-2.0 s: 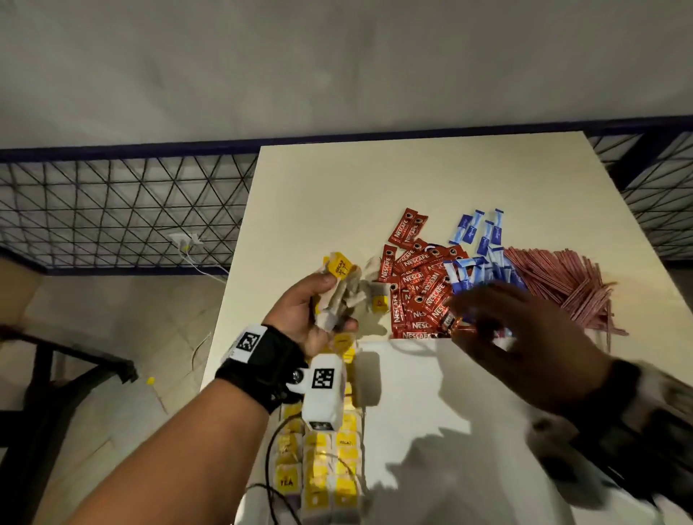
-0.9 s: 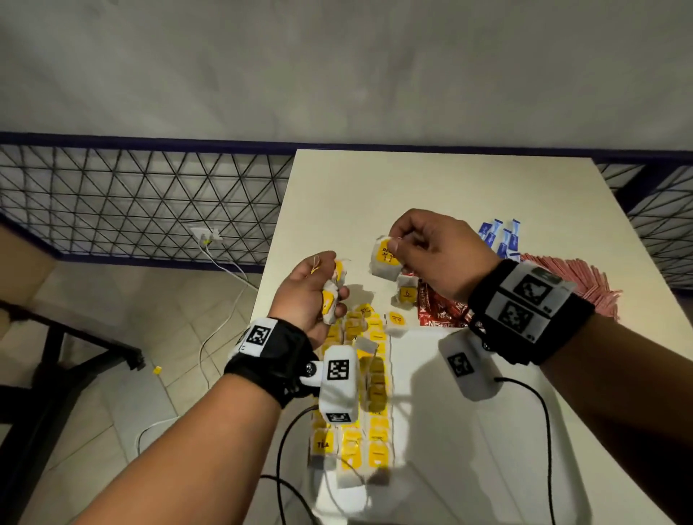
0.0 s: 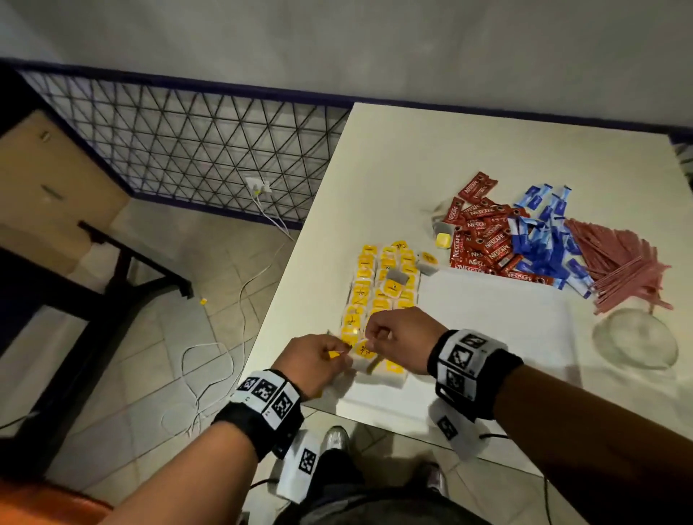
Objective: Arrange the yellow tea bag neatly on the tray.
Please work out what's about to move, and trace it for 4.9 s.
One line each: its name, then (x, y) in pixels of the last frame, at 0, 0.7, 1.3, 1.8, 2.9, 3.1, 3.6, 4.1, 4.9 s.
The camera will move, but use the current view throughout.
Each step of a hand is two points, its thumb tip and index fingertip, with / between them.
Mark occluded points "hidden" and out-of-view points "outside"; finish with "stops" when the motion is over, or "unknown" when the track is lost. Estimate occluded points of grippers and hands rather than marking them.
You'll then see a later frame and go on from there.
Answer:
bunch of yellow tea bags: (336, 354) hidden hidden hidden (357, 352) (352, 344) (313, 348) (370, 296) (359, 360)
yellow tea bag: (365, 352) (349, 354) hidden hidden hidden hidden hidden hidden hidden
yellow tea bag: (393, 286) (393, 286) (393, 286) (393, 286) (393, 286) (393, 286) (393, 287) (387, 280) (394, 367)
left hand: (350, 354)/(350, 351) (343, 363)/(346, 357) (364, 374)/(364, 361) (347, 368)/(353, 356) (382, 356)/(378, 334) (378, 344)/(371, 327) (332, 346)/(324, 333) (396, 285)/(387, 293) (367, 371)/(374, 364)
right hand: (364, 341)/(367, 341) (345, 341)/(351, 339) (390, 382)/(394, 367) (389, 377)/(391, 363) (393, 345)/(396, 342) (405, 313)/(402, 309) (395, 271)/(396, 270) (393, 283)/(404, 288) (395, 357)/(395, 358)

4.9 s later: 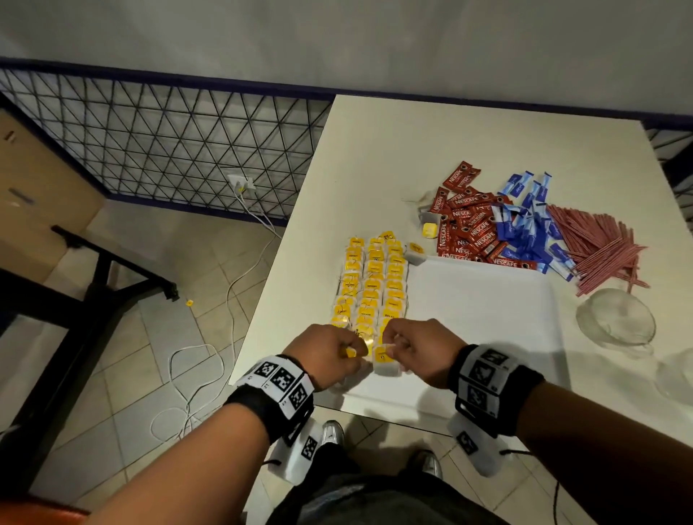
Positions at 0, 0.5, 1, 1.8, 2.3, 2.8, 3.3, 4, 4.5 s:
bunch of yellow tea bags: (351, 352) (338, 354) (343, 357) (352, 335) (350, 324) (340, 286) (325, 258) (327, 313) (328, 346)
yellow tea bag: hidden hidden hidden (351, 311) (367, 282) (372, 275) (368, 298) (358, 343) (360, 359)
left hand: (359, 362)/(366, 355) (355, 363)/(357, 355) (356, 316)/(360, 330) (326, 277)/(357, 301) (332, 276)/(361, 304) (357, 272)/(355, 276) (348, 283)/(356, 269) (354, 348)/(351, 352) (337, 352)/(344, 353)
right hand: (386, 347)/(386, 348) (388, 347)/(392, 348) (371, 322)/(372, 313) (365, 312)/(352, 294) (376, 274)/(375, 277) (385, 261)/(375, 270) (365, 293)/(358, 280) (359, 341)/(356, 335) (359, 356)/(363, 345)

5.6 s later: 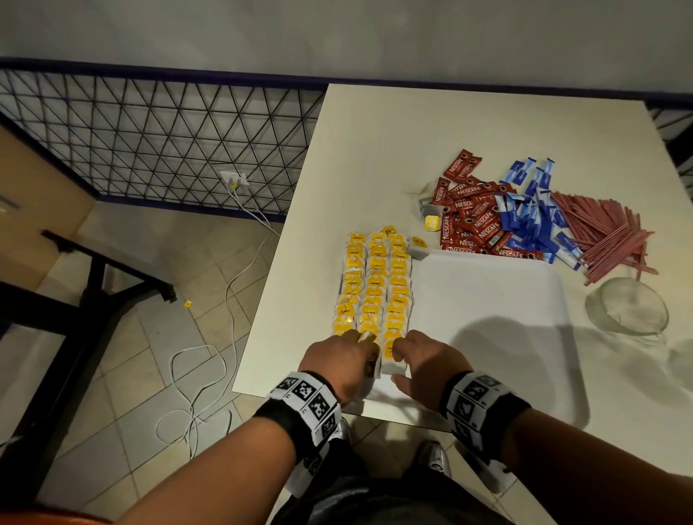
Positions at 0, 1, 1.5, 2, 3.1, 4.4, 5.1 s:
bunch of yellow tea bags: hidden (322, 339) (334, 350) hidden hidden hidden hidden
yellow tea bag: hidden hidden (337, 312) (328, 325) (344, 348) hidden hidden
left hand: (368, 367)/(375, 349) (343, 349)/(331, 292) (343, 355)/(328, 291) (331, 322)/(331, 316) (339, 360)/(342, 350) (345, 355)/(349, 346) (348, 351)/(353, 337)
right hand: (390, 372)/(390, 353) (357, 335)/(359, 336) (339, 301)/(346, 306) (332, 311)/(327, 312) (341, 338)/(342, 338) (387, 393)/(385, 371) (391, 383)/(388, 361)

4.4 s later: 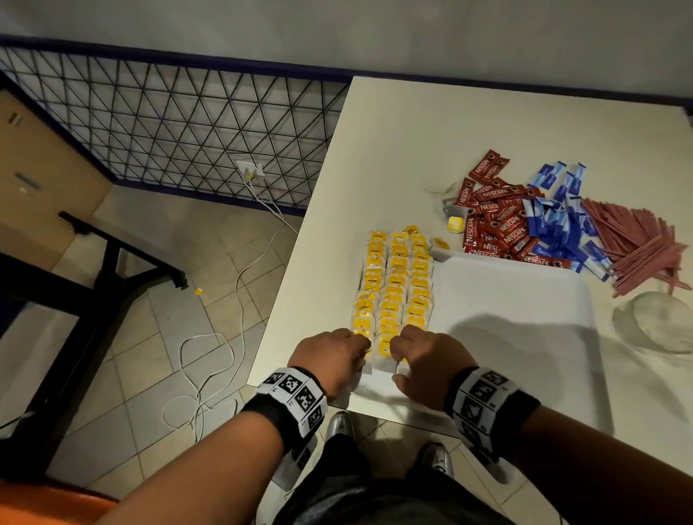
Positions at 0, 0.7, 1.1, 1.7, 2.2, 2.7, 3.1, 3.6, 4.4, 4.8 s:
bunch of yellow tea bags: hidden hidden hidden (375, 357) (386, 359) (381, 376) (381, 380) (365, 374) (358, 370) (359, 349)
yellow tea bag: hidden hidden hidden (384, 340) (397, 331) (401, 330) (409, 336) (412, 370) stops
left hand: (363, 355)/(366, 346) (366, 351)/(371, 337) (382, 369)/(388, 356) (362, 302)/(393, 326) (366, 285)/(403, 316) (417, 336)/(403, 337) (410, 344)/(403, 347) (378, 355)/(383, 353) (345, 307)/(368, 330) (348, 296)/(371, 324)
right hand: (405, 397)/(403, 373) (408, 386)/(406, 363) (398, 371)/(400, 355) (393, 314)/(388, 314) (399, 319)/(408, 317) (400, 318)/(400, 312) (412, 321)/(410, 325) (416, 357)/(414, 358) (398, 360)/(387, 334) (385, 331)/(385, 330)

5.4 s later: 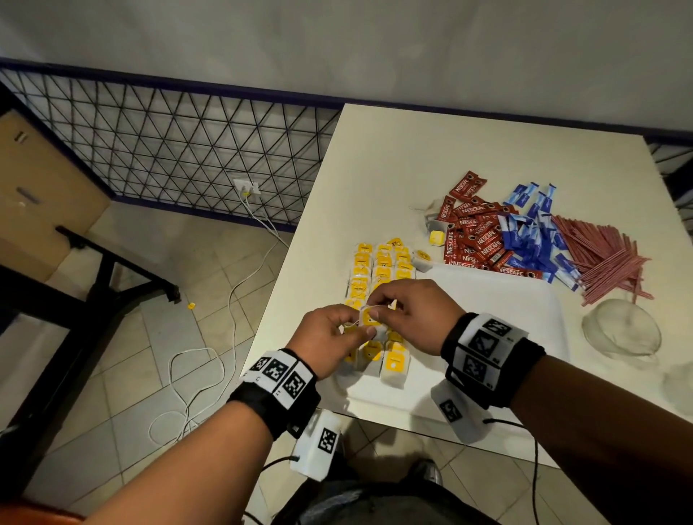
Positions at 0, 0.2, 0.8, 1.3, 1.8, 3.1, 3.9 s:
yellow tea bag: (370, 320) (374, 335) (370, 365) stops
yellow tea bag: hidden hidden hidden (332, 356) (357, 319) (348, 351) hidden
left hand: (372, 326)/(369, 327) (369, 339)/(362, 341) (364, 368)/(355, 367) (325, 302)/(344, 333) (361, 321)/(361, 318) (342, 356)/(324, 367) (356, 376)/(354, 375)
right hand: (370, 307)/(367, 307) (374, 323)/(372, 322) (371, 351)/(372, 350) (367, 326)/(369, 326) (351, 323)/(346, 325) (348, 339)/(350, 338) (392, 373)/(394, 373)

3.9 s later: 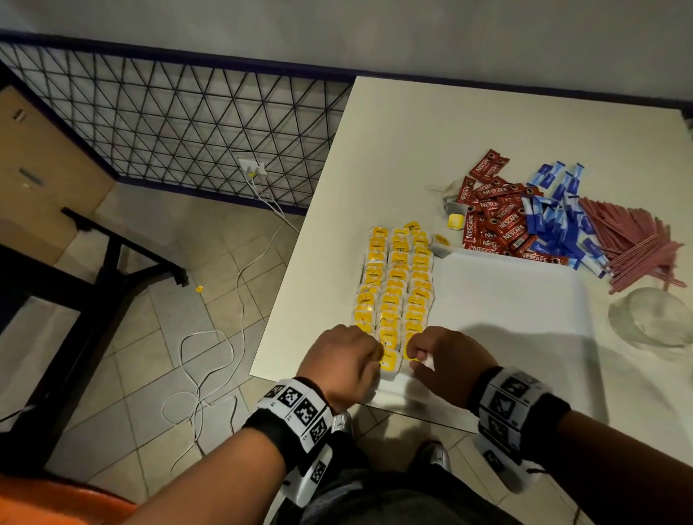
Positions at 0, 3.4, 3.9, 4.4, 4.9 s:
yellow tea bag: (456, 219) hidden (426, 346) (411, 372) (413, 362)

